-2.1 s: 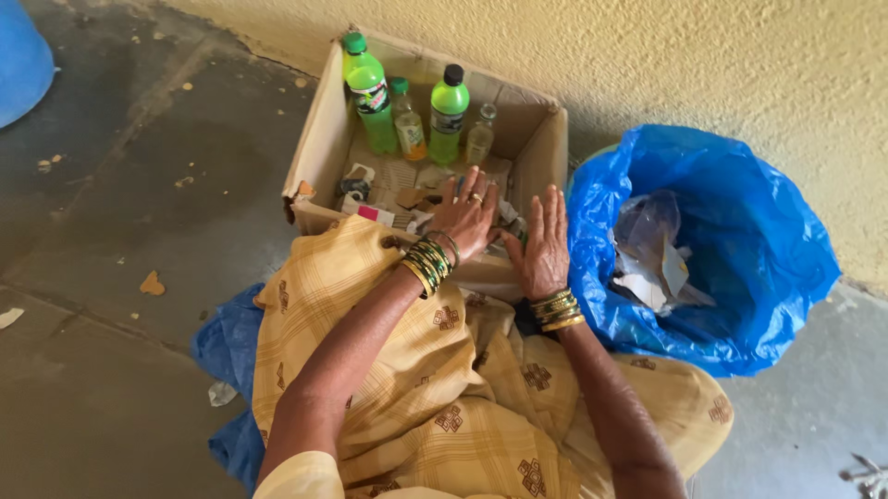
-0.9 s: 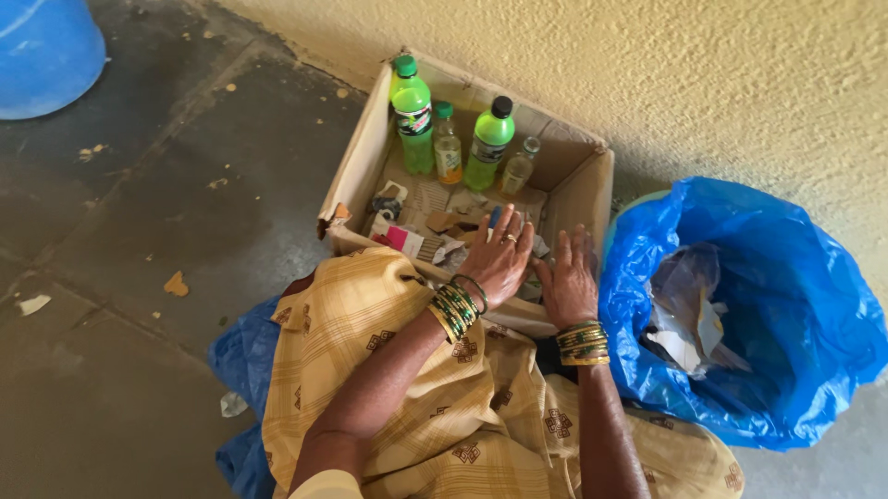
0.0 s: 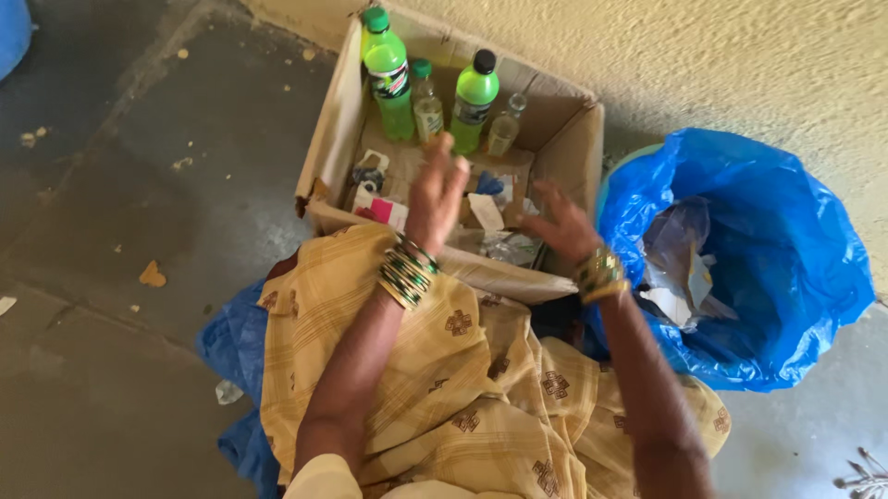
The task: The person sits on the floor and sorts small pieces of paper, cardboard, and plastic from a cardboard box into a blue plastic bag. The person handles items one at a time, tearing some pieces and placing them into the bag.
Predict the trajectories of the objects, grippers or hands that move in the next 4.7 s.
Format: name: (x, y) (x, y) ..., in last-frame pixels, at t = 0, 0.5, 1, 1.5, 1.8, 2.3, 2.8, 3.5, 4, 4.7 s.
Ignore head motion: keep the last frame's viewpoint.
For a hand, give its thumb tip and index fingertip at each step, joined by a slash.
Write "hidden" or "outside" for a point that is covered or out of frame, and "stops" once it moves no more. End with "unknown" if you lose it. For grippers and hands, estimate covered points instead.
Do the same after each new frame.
bunch of paper, cardboard and plastic scraps: (488, 205) (476, 179) (481, 218) (521, 166) (548, 164) (539, 180) (504, 178) (510, 183) (518, 187) (523, 184)
long brown cardboard strip: hidden hidden hidden hidden hidden (565, 164) (557, 174) (654, 226) (756, 250) (691, 254)
clear plastic wrapper: hidden hidden hidden hidden hidden hidden (593, 143) (577, 159) (585, 177) (597, 181)
white card piece: hidden hidden hidden hidden hidden (519, 166) (507, 161) (499, 165) (499, 167) (506, 168)
blue plastic strip: (488, 183) (508, 162) (527, 140) (547, 119) (554, 123) (472, 178) (453, 179) (442, 186) (445, 189) (450, 186)
left hand: (460, 165)/(445, 133) (449, 151)/(421, 131) (456, 157)/(428, 135) (468, 162)/(443, 148) (536, 197)/(512, 161) (506, 189)/(514, 183) (504, 187)/(502, 177) (496, 189)/(495, 176) (498, 193)/(497, 177) (504, 194)/(506, 178)
right hand: (518, 221)/(535, 183) (470, 230)/(471, 188) (464, 242)/(476, 218) (535, 183)/(545, 169) (544, 186)/(557, 166) (522, 248)/(530, 219) (566, 227)/(581, 205) (707, 249)/(725, 242) (777, 288)/(808, 263) (723, 278)/(772, 252)

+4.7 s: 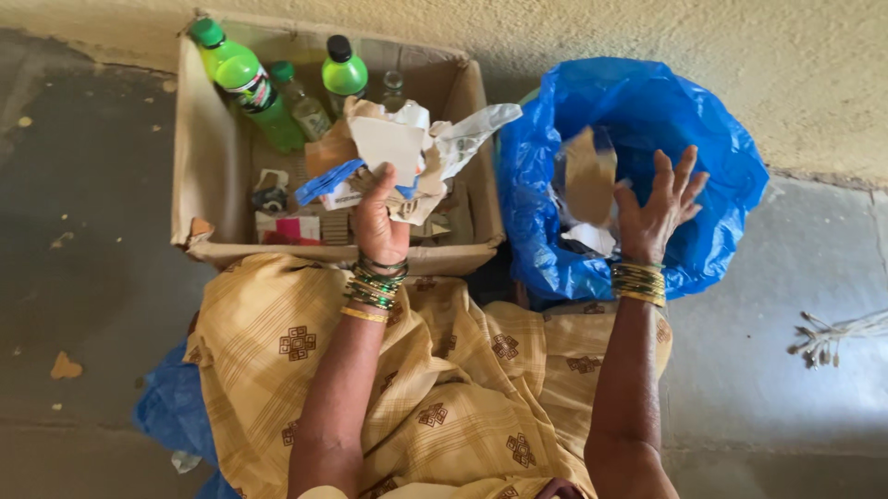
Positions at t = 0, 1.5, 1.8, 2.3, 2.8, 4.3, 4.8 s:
bunch of paper, cardboard and plastic scraps: (383, 159) (404, 164) (412, 160) (393, 161) (411, 163) (409, 163) (398, 154)
clear plastic wrapper: (475, 133) (615, 188) hidden hidden hidden hidden hidden
white card piece: (387, 146) (409, 149) (420, 148) (455, 142) (609, 200) hidden hidden
blue plastic strip: (329, 180) (343, 174) (351, 171) (358, 161) (359, 161) (349, 154) (354, 153)
left hand: (388, 173)/(388, 156) (400, 176)/(403, 162) (410, 178)/(418, 166) (398, 175)/(406, 158) (399, 180)/(410, 163) (395, 178)/(404, 163) (408, 210)/(414, 168)
right hand: (622, 192)/(654, 155) (655, 192)/(662, 172) (539, 188)/(552, 164) (495, 153)/(491, 152) (661, 180)/(668, 173) (575, 192)/(612, 173) (420, 181)/(412, 156)

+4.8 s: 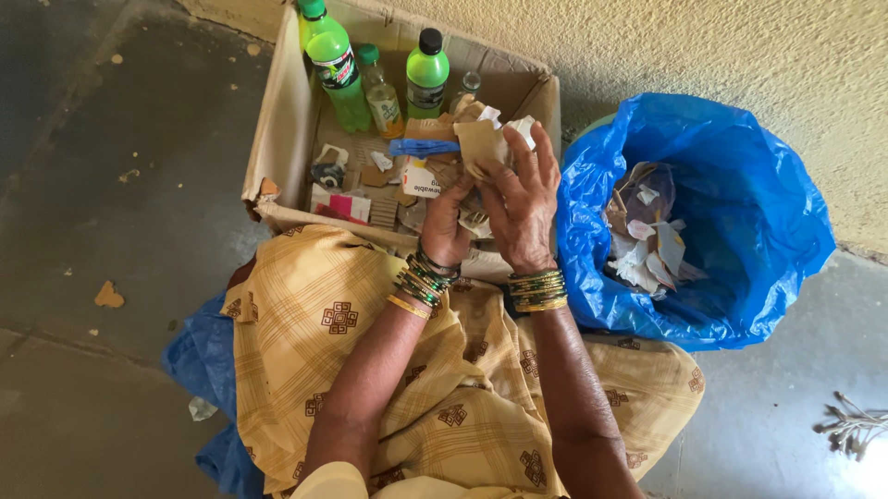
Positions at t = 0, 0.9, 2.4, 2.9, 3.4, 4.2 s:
blue plastic strip: (423, 147) (430, 148) (451, 155) (450, 154) (537, 121) (639, 244)
left hand: (463, 211)/(479, 171) (466, 213)/(485, 177) (479, 197)/(493, 174) (472, 209)/(490, 184) (475, 185)/(479, 172) (477, 185)/(483, 175)
right hand: (484, 185)/(482, 159) (492, 206)/(510, 155) (493, 177)/(502, 155) (483, 175)/(494, 155) (570, 177)/(578, 171) (516, 192)/(525, 151)

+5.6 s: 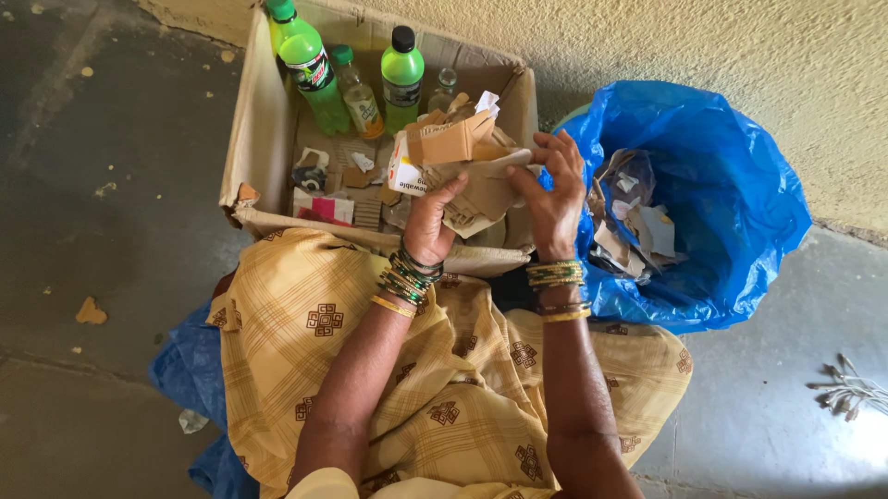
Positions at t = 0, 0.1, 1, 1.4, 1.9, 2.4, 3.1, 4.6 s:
bunch of paper, cardboard and plastic scraps: (455, 164) (456, 163) (458, 165) (465, 165) (466, 162) (444, 158) (467, 167) (422, 164)
large brown cardboard piece: hidden hidden hidden (493, 188) (492, 183) (487, 179) (480, 173) (492, 150)
left hand: (458, 180)/(460, 162) (459, 179)/(463, 162) (462, 203)/(476, 182) (463, 185)/(462, 165) (462, 185)/(463, 166) (461, 189)/(460, 167) (464, 187)/(474, 178) (431, 164)/(452, 150)
right hand: (512, 173)/(525, 159) (529, 175)/(531, 165) (502, 184)/(520, 143) (544, 198)/(556, 190) (557, 199)/(580, 162) (454, 178)/(456, 137) (533, 196)/(553, 179) (510, 170)/(513, 163)

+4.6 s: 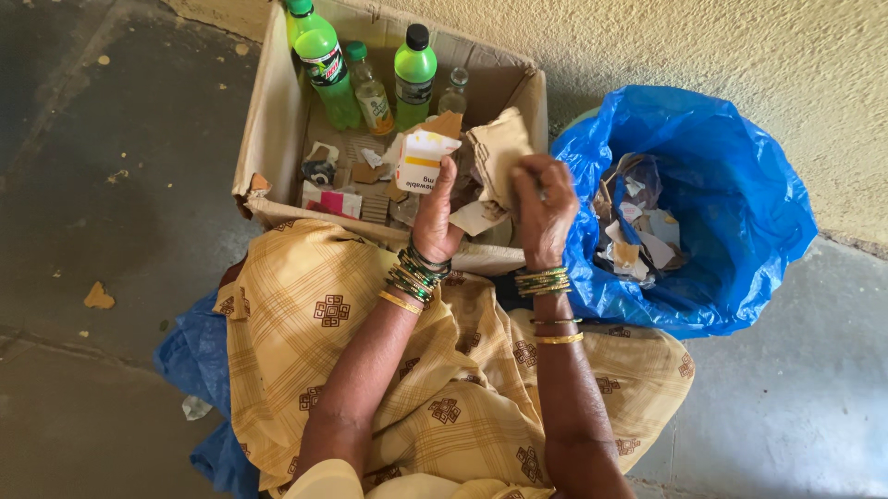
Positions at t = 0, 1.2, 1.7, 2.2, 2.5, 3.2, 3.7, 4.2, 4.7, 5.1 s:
bunch of paper, cardboard and plastic scraps: (433, 164) (467, 170) (467, 171) (465, 171) (463, 171) (456, 166) (460, 167) (468, 170) stops
large brown cardboard piece: (502, 152) (549, 160) (587, 171) (548, 157) (543, 167) (525, 153) (519, 147) (674, 194) (642, 243) (642, 243)
left hand: (442, 163)/(462, 151) (462, 181)/(463, 163) (458, 180)/(463, 163) (464, 179)/(466, 156) (469, 178)/(471, 161) (475, 180)/(473, 163) (467, 183)/(465, 164) (463, 184)/(464, 169) (475, 211)/(489, 186) (476, 184)/(486, 164)
right hand: (519, 172)/(523, 166) (584, 176)/(573, 164) (623, 187)/(621, 176) (553, 190)/(570, 161) (538, 199)/(556, 185) (532, 194)/(536, 160) (534, 181)/(533, 152) (692, 211)/(712, 180) (473, 238)/(493, 185) (637, 206)/(649, 189)

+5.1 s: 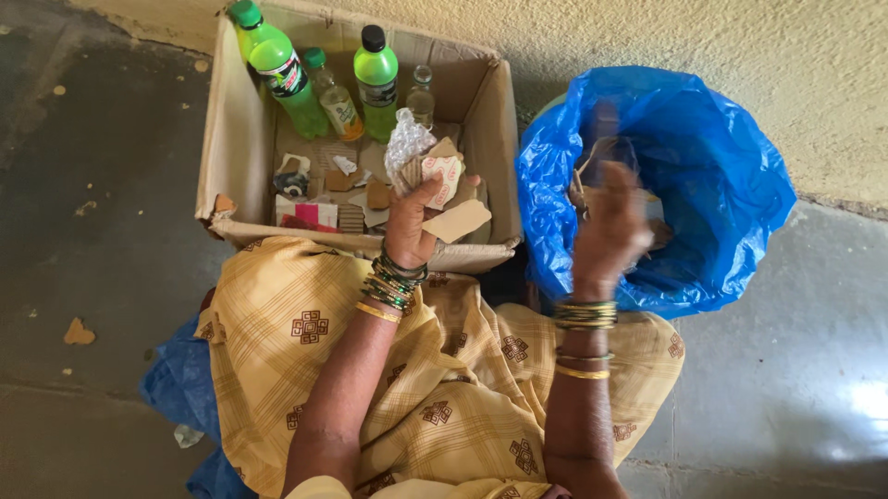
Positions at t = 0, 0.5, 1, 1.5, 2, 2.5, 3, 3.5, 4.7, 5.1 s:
bunch of paper, cardboard and plastic scraps: (427, 169) (426, 163) (422, 162) (428, 166) (434, 167) (438, 166) (449, 172) (440, 167) (427, 161) (438, 161)
small beige cardboard strip: (457, 222) (456, 221) (463, 229) (524, 219) hidden hidden hidden hidden hidden hidden
crumpled silver foil: (407, 143) (408, 140) (401, 143) (405, 144) (417, 145) (426, 146) (433, 150) (435, 153) (427, 161) (438, 161)
left hand: (438, 178)/(447, 155) (439, 172)/(446, 155) (424, 171)/(440, 152) (409, 166)/(445, 153) (431, 170)/(454, 159) (415, 164)/(453, 162) (435, 174)/(462, 173) (426, 172)/(456, 164) (418, 169)/(455, 165) (438, 174)/(466, 172)
right hand: (605, 183)/(615, 164) (468, 206)/(491, 178) (461, 210)/(484, 181) (580, 189)/(568, 177) (466, 204)/(485, 163) (483, 203)/(494, 195) (577, 193)/(596, 175) (522, 189)/(526, 180) (569, 210)/(575, 198) (562, 204)/(577, 189)

